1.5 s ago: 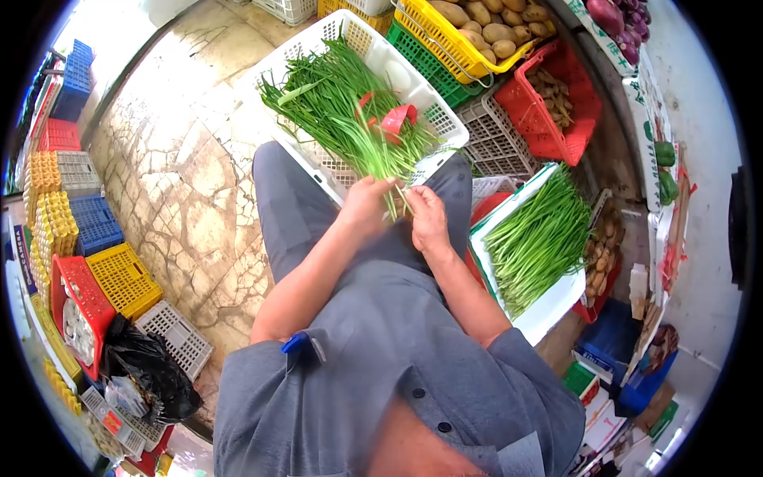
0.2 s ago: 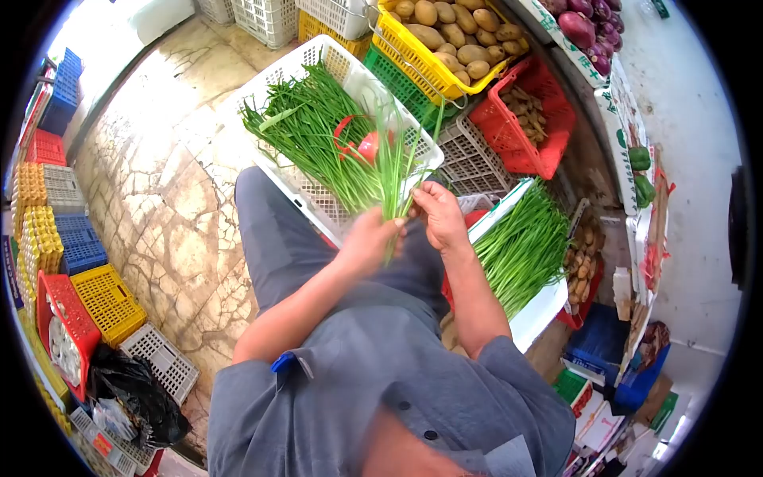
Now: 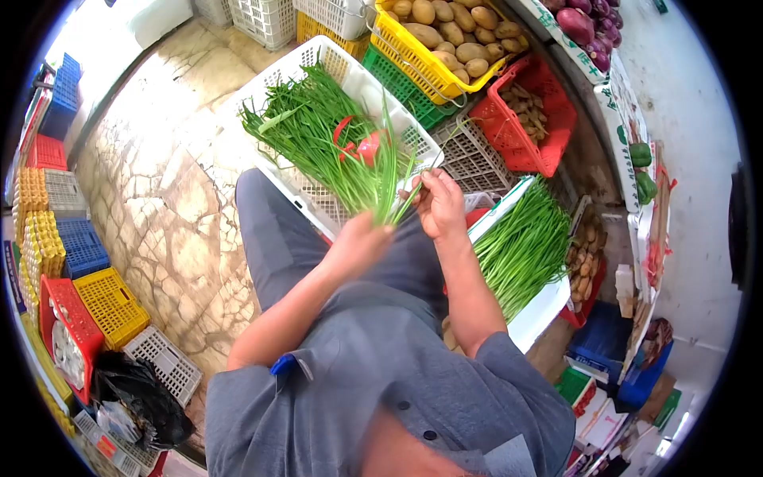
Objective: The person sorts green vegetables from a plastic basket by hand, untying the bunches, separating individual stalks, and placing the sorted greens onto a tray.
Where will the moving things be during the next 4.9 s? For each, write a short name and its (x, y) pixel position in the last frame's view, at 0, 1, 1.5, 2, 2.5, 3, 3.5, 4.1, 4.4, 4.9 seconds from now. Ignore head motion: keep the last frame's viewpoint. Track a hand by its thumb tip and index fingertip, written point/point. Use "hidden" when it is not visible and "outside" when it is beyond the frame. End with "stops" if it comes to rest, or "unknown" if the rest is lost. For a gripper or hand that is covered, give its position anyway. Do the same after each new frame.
small bunch of green chives: (384, 191) (284, 258) (288, 260) (289, 264) (281, 264) (278, 261) stops
left hand: (391, 228)/(391, 228) (274, 302)/(271, 315) (268, 309)/(272, 317) (264, 309)/(263, 318) (260, 313)/(260, 316) (257, 311)/(255, 309) (248, 297)/(255, 302) stops
right hand: (427, 172)/(425, 176) (324, 195)/(315, 201) (334, 177)/(331, 183) (436, 152)/(431, 152) (389, 178)/(389, 179) (322, 211)/(318, 204) (339, 207)/(337, 205) (304, 227)/(304, 221) (302, 227)/(302, 221) (347, 191)/(346, 188)

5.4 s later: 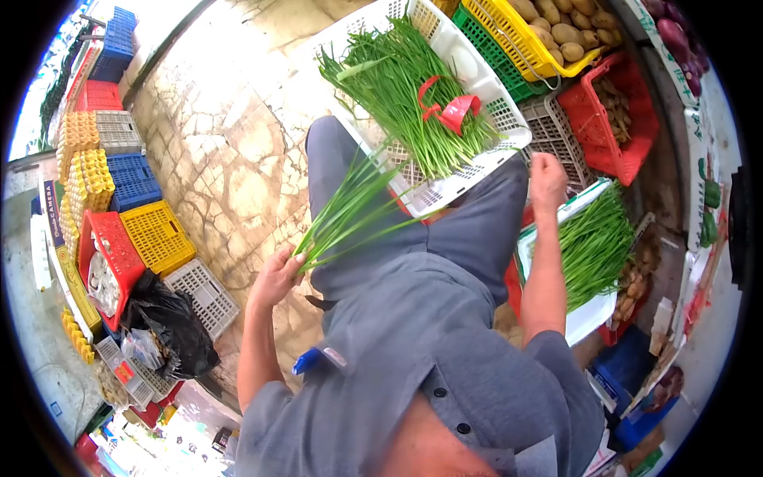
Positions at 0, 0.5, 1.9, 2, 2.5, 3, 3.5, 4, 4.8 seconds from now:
small bunch of green chives: (343, 215) (342, 214) (350, 218) (350, 217) (348, 219) (345, 216) (324, 202) (328, 183) (329, 184)
left hand: (304, 254)/(306, 266) (303, 254)/(304, 266) (306, 252)/(307, 263) (306, 252)/(307, 263) (303, 254)/(307, 261) (302, 253)/(308, 258) (298, 253)/(308, 246) (303, 240)/(316, 239) (327, 222)/(336, 220)
right hand: (537, 154)/(537, 157) (391, 180)/(385, 169) (415, 169)/(407, 162) (415, 174)/(404, 167) (420, 173)/(419, 168) (531, 140)/(531, 135) (556, 174)/(560, 174) (466, 186)/(462, 176) (382, 211)/(379, 212)

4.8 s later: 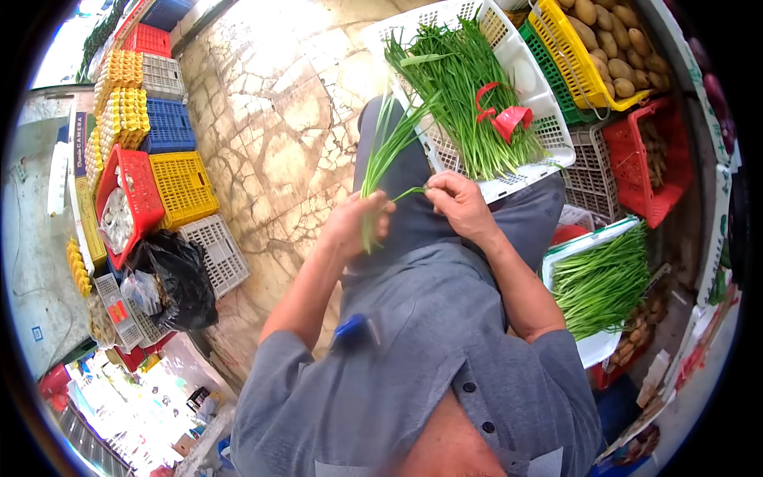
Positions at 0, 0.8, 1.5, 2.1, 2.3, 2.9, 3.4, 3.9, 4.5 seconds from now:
small bunch of green chives: (384, 157) (397, 145) (552, 116) (612, 242) (616, 270) (649, 304) hidden hidden hidden
left hand: (373, 195)/(382, 194) (396, 167)/(407, 172) (518, 173)/(528, 175) (586, 266)/(585, 265) (581, 286)/(577, 283) (572, 300)/(578, 290) (563, 245)/(562, 239) (490, 167)/(490, 165) (471, 174)/(472, 172)
right hand: (431, 194)/(428, 195) (411, 221)/(414, 213) (599, 226)/(601, 223) (591, 267)/(591, 251) (600, 270)/(598, 263) (626, 296)/(622, 294) (595, 274)/(599, 273) (593, 248)/(595, 244) (581, 222)/(580, 219)

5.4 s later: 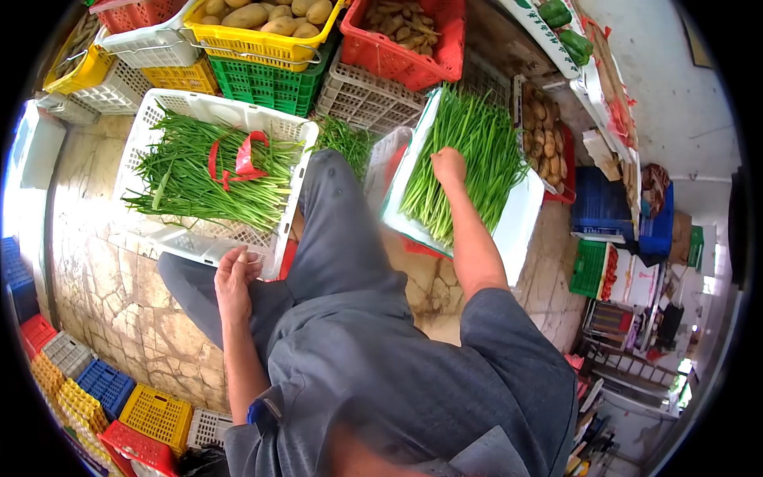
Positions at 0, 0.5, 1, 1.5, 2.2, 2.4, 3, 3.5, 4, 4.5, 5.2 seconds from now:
single chive stalk: hidden hidden hidden hidden (440, 186) (440, 190) (442, 184) (440, 185) (314, 126) (339, 141) hidden
left hand: (241, 255)/(244, 249) (262, 235)/(266, 228) (332, 219)/(331, 211) (412, 203)/(413, 201) (438, 196)/(435, 197) (437, 196)/(434, 198) (438, 196)/(428, 191) (427, 190)/(422, 193) (318, 167)/(318, 170) (327, 177)/(320, 170) (205, 256)/(210, 249)
right hand: (432, 154)/(438, 159) (448, 155)/(447, 158) (448, 160)/(448, 160) (466, 164)/(465, 162) (457, 180)/(455, 181) (445, 190)/(443, 189) (445, 189)/(450, 181) (444, 190)/(448, 186) (455, 185)/(460, 180) (370, 170)/(368, 163) (253, 198)/(255, 190)

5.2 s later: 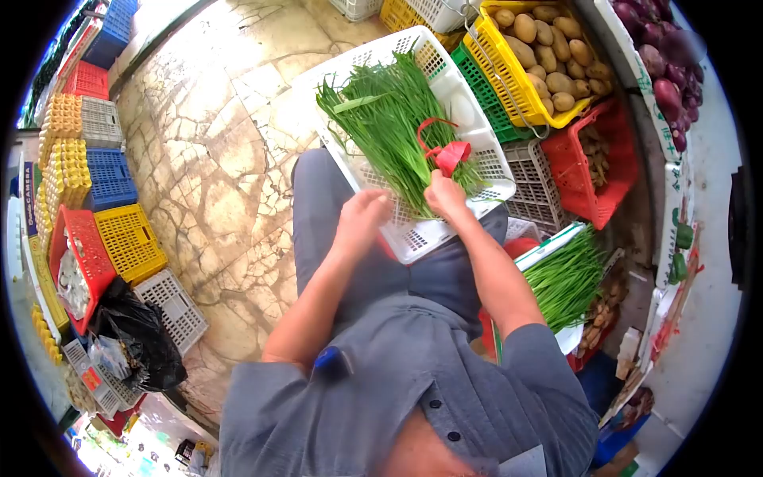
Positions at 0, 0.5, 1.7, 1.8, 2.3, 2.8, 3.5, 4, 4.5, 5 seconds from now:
handful of green chives: (405, 155) (430, 178) (431, 191) (428, 192) (401, 184) (389, 189) (409, 206) (402, 196) (404, 196) (423, 205)
left hand: (383, 199)/(386, 196) (435, 209)/(441, 215) (424, 209)/(423, 212) (430, 211)/(428, 218) (409, 198)/(415, 192) (398, 207)/(401, 201) (419, 221)/(415, 226) (413, 209)/(416, 210) (413, 213)/(417, 211) (438, 225)/(435, 228)
right hand: (433, 187)/(436, 183) (450, 217)/(441, 215) (449, 244)/(444, 240) (443, 247)/(439, 241) (442, 261)/(441, 259) (518, 247)/(526, 238) (433, 240)/(435, 239) (501, 251)/(498, 254) (502, 245)/(507, 237) (488, 236)/(485, 238)

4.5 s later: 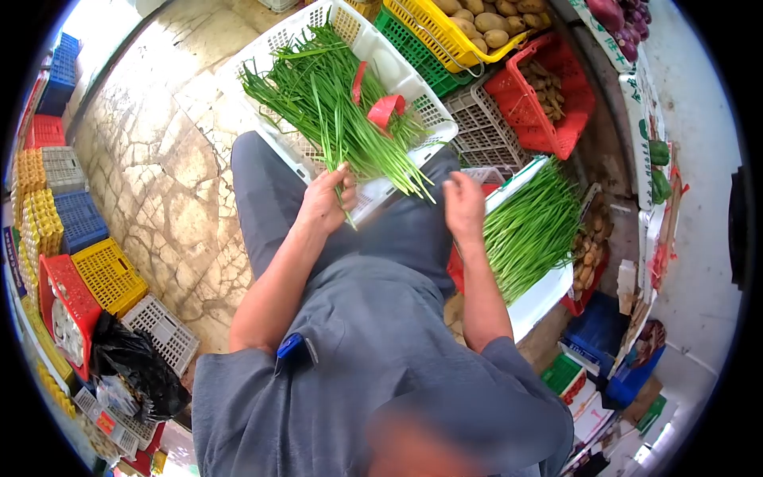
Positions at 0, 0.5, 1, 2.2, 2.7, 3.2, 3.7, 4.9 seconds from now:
handful of green chives: (330, 153) (351, 157) (353, 159) (346, 161) (338, 162) (341, 167) (346, 158) (329, 157)
left hand: (343, 167)/(347, 165) (370, 173)/(368, 178) (364, 172)/(370, 173) (361, 173)/(366, 179) (350, 173)/(358, 175) (353, 174)/(361, 167) (360, 177)/(367, 171) (348, 170)/(345, 176)
right hand: (449, 183)/(454, 175) (429, 175)/(428, 180) (376, 213)/(379, 208) (383, 208)/(388, 201) (371, 217)/(373, 208) (373, 221)/(375, 206) (369, 198)/(372, 196) (410, 178)/(412, 176)

